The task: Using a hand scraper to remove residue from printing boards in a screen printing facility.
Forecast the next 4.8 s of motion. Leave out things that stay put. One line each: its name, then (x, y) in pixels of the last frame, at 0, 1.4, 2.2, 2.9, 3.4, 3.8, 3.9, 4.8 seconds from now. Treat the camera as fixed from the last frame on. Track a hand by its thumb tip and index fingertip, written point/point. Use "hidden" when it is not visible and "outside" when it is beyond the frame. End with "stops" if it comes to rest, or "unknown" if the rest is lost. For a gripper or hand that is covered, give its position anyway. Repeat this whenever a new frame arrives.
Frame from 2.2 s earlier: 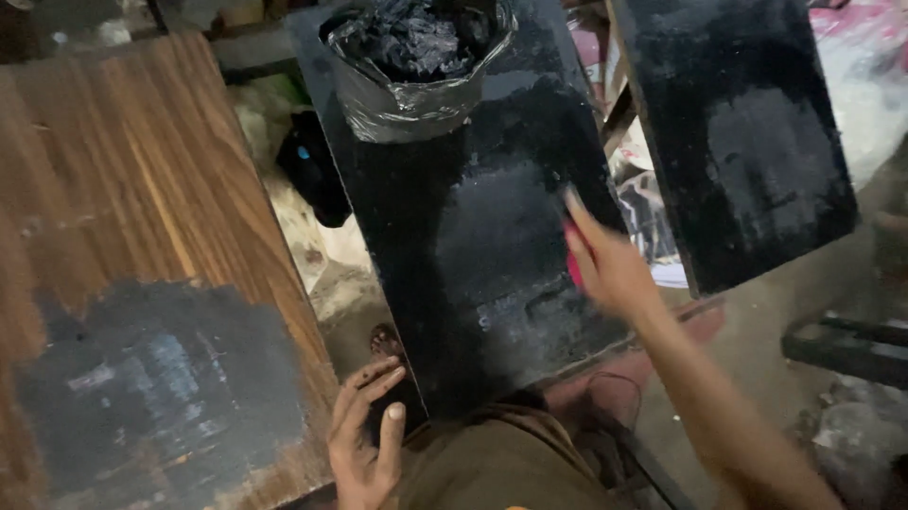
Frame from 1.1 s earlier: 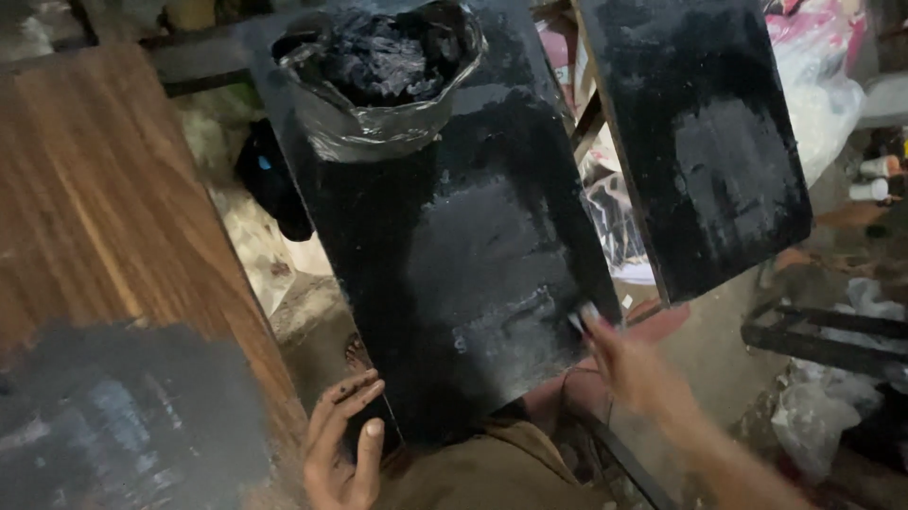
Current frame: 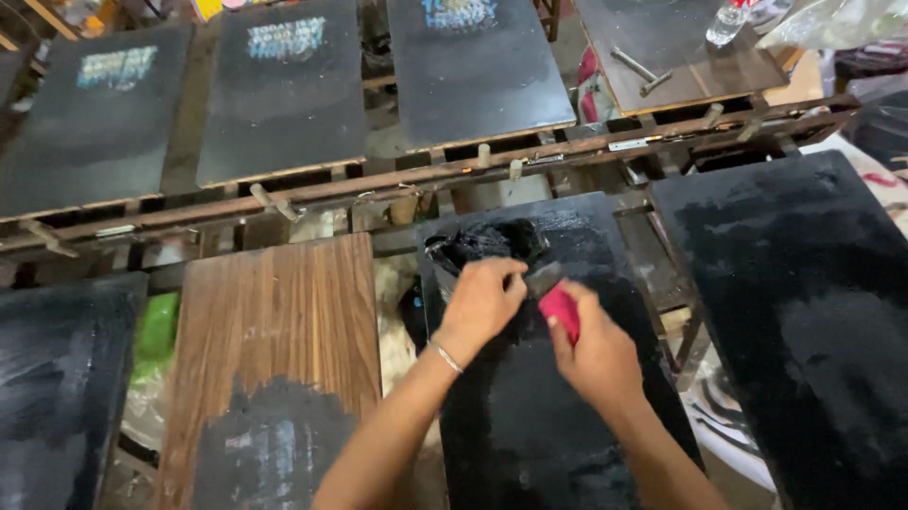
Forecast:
scraper with pink cloth-wrapped handle: (558, 303) (380, 248) (299, 391) outside hidden hidden hidden outside
black plastic bag of scrapings: (482, 255) (354, 275) (266, 295) (254, 327) stops
left hand: (518, 276)/(529, 269) (251, 235)/(239, 189) (157, 335)/(144, 321) outside unknown
right hand: (552, 322)/(566, 287) (348, 245)/(366, 197) (279, 406)/(305, 337) outside outside unknown

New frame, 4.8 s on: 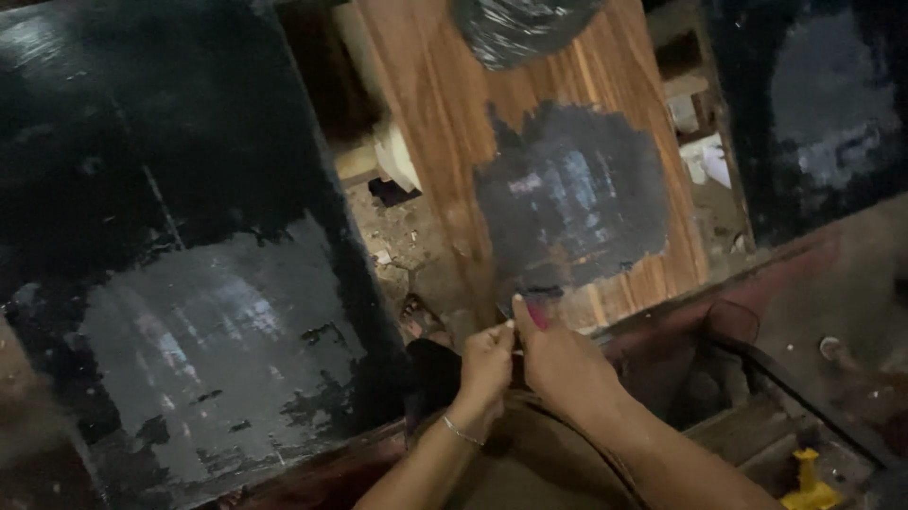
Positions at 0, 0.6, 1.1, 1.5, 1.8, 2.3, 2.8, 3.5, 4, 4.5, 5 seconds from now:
scraper with pink cloth-wrapped handle: (533, 315) (479, 172) (560, 321) (516, 215) (491, 145) (584, 339) (567, 270) (582, 280) (567, 250) (550, 190) (533, 158)
left hand: (507, 322)/(521, 338) (473, 160)/(479, 178) (545, 328)/(547, 353) (501, 212)/(514, 226) (486, 127)/(480, 146) (537, 269)/(513, 303) (553, 277)/(570, 284) (555, 266)/(574, 283) (547, 250)/(579, 257) (536, 177)/(574, 193) (521, 121)/(540, 130)
right hand: (540, 351)/(522, 301) (488, 193)/(476, 151) (561, 364)/(552, 312) (522, 248)/(508, 218) (506, 181)/(492, 141) (595, 374)/(583, 319) (580, 293)/(555, 261) (590, 329)/(570, 269) (571, 309)/(559, 246) (565, 230)/(541, 186) (559, 190)/(545, 139)

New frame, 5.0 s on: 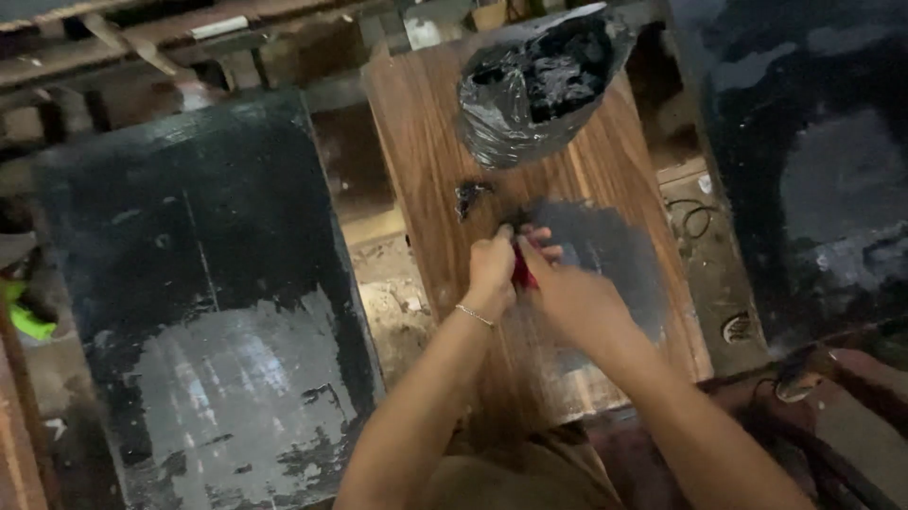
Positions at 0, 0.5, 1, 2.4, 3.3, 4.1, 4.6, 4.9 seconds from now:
scraper with pink cloth-wrapped handle: (522, 262) (602, 408) (586, 437) (576, 323) (564, 280) (617, 405) (621, 410) (606, 380)
left hand: (513, 227)/(535, 233) (509, 276)/(497, 306) (582, 415)/(599, 431) (565, 319)/(590, 329) (512, 198)/(535, 209) (552, 271)/(502, 275) (608, 409)/(622, 415) (597, 381)/(628, 399)
right hand: (540, 297)/(532, 247) (607, 415)/(603, 380) (594, 472)/(593, 410) (576, 359)/(568, 306) (575, 313)/(564, 254) (626, 431)/(625, 377) (631, 461)/(617, 400) (628, 423)/(604, 365)

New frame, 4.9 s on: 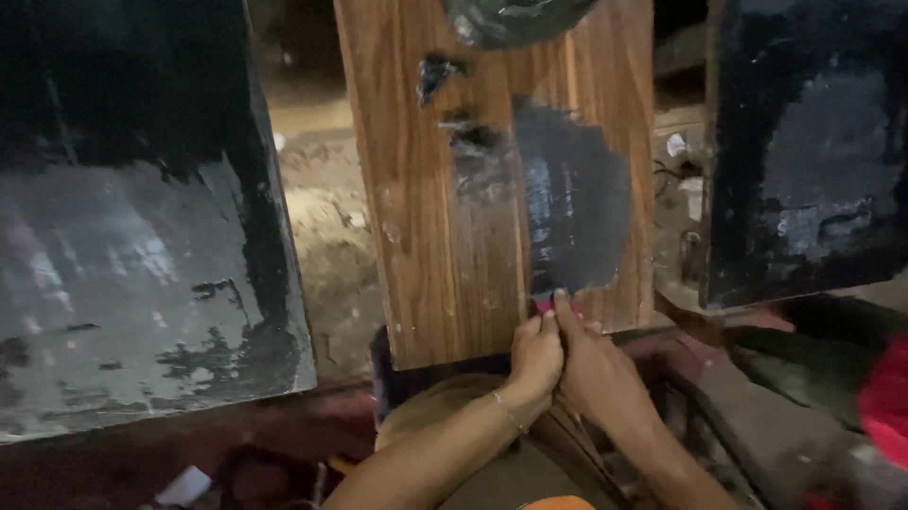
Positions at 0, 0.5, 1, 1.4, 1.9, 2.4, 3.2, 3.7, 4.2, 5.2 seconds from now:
scraper with pink cloth-wrapped handle: (556, 307) (547, 229) (510, 88) (582, 228) (578, 330) (579, 234) (558, 144) (613, 315) (604, 267) (617, 228)
left hand: (547, 307)/(574, 329) (552, 226)/(575, 248) (522, 99)/(537, 125) (517, 103)/(553, 106) (573, 331)/(583, 338) (580, 243)/(602, 260) (536, 88)/(554, 104) (580, 238)/(580, 280) (597, 267)/(614, 290) (551, 125)/(567, 105)
right hand: (570, 352)/(558, 292) (575, 275)/(554, 224) (529, 123)/(526, 98) (587, 251)/(587, 193) (575, 375)/(578, 314) (596, 281)/(582, 221) (573, 175)/(563, 106) (613, 344)/(627, 291) (614, 307)/(601, 250) (626, 252)/(631, 191)

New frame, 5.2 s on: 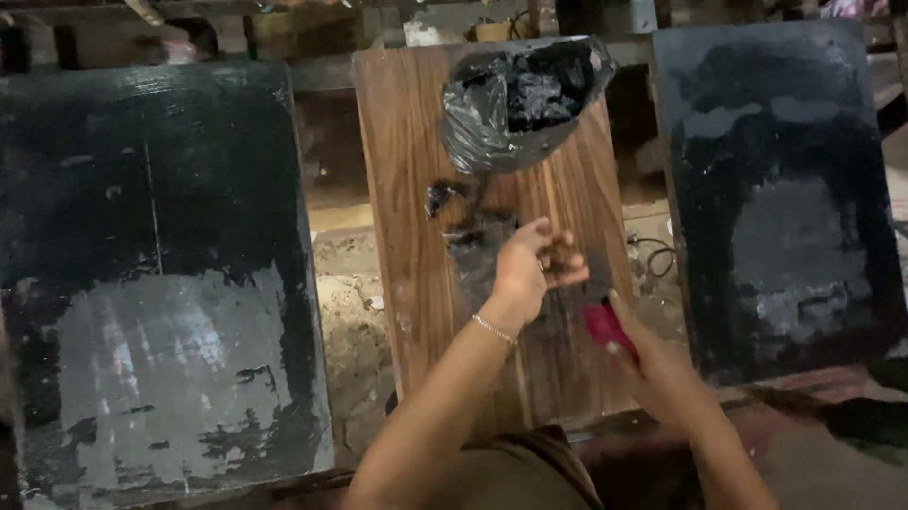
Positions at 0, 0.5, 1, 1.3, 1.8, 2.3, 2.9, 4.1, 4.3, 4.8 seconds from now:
scraper with pink cloth-wrapped handle: (606, 327) (611, 396) (568, 221) (564, 261) (604, 370) (531, 419) (468, 290) (534, 406) (518, 320) (516, 286)
left hand: (541, 242)/(554, 224) (614, 393)/(628, 413) (579, 224)/(577, 236) (546, 238)/(555, 248) (501, 236)/(516, 236) (513, 420)/(493, 457) (477, 290)/(489, 301) (525, 398)/(529, 427) (508, 327)/(520, 337) (509, 281)/(521, 295)
right hand: (615, 349)/(615, 295) (621, 434)/(619, 381) (594, 258)/(580, 197) (573, 288)/(572, 228) (604, 398)/(615, 339) (539, 457)/(531, 403) (479, 332)/(471, 285) (542, 445)/(530, 398) (519, 364)/(507, 307) (519, 331)/(508, 280)

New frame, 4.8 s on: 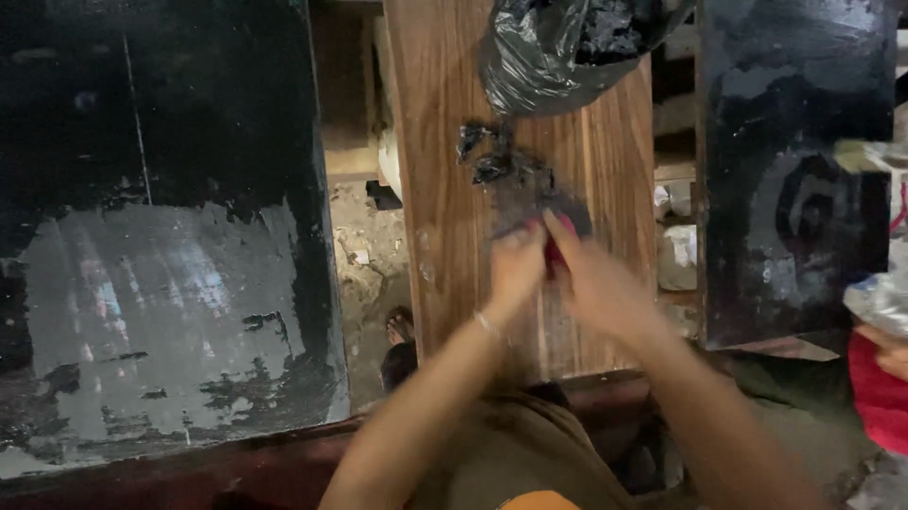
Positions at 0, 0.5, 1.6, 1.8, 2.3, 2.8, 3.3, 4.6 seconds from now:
scraper with pink cloth-wrapped handle: (553, 238) (568, 295) (574, 247) (564, 193) (615, 324) (565, 180) (535, 165) (717, 73)
clump of dark scraped residue: (492, 153) (492, 153) (492, 153) (492, 153) (492, 153) (496, 152) (499, 156) (517, 86)
left hand: (545, 233)/(551, 249) (553, 289)/(566, 304) (565, 250)/(579, 262) (555, 192)/(563, 206) (606, 320)/(610, 327) (489, 206)/(473, 90) (500, 198)/(496, 132) (546, 74)/(542, 100)
right hand: (560, 284)/(549, 231) (584, 325)/(569, 285) (585, 290)/(578, 256) (574, 233)/(569, 207) (628, 365)/(619, 305) (574, 196)/(551, 175) (541, 180)/(521, 152) (678, 75)/(719, 57)

